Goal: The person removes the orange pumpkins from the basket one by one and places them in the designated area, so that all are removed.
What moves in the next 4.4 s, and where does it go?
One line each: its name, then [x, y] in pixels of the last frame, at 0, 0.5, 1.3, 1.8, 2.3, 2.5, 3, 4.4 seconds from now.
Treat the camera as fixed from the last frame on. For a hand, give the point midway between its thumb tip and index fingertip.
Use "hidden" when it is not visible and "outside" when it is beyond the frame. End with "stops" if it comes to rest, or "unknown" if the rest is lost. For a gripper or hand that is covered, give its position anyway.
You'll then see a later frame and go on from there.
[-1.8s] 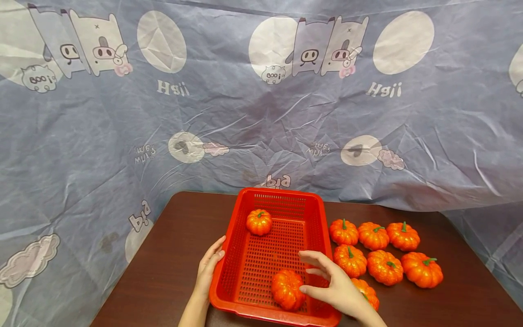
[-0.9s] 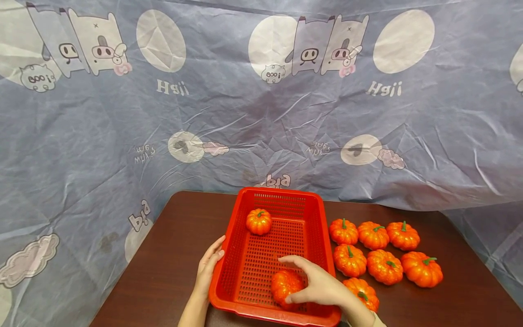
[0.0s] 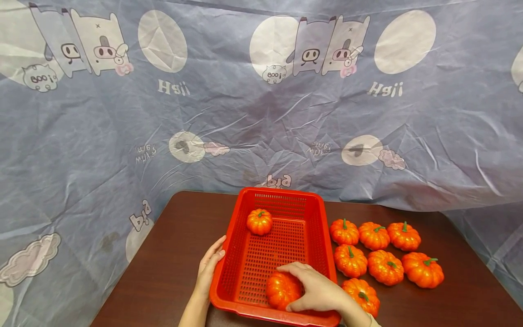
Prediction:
large orange pumpkin: [284, 291] [284, 291] [282, 281] [300, 269] [335, 266] [351, 269] [380, 276] [408, 297]
right hand: [288, 290] [292, 290] [289, 279] [314, 267] [352, 265] [366, 270] [397, 275] [425, 293]

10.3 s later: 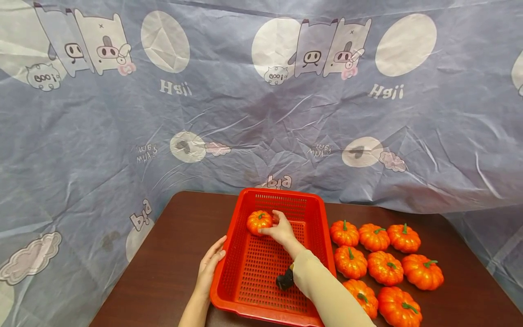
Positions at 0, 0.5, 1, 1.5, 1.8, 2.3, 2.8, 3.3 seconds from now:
small orange pumpkin: [260, 223] [260, 226] [264, 223] [266, 213] [272, 209] [291, 209] [331, 216] [377, 237]
right hand: [272, 221] [271, 226] [275, 222] [279, 213] [286, 208] [308, 209] [348, 219] [397, 243]

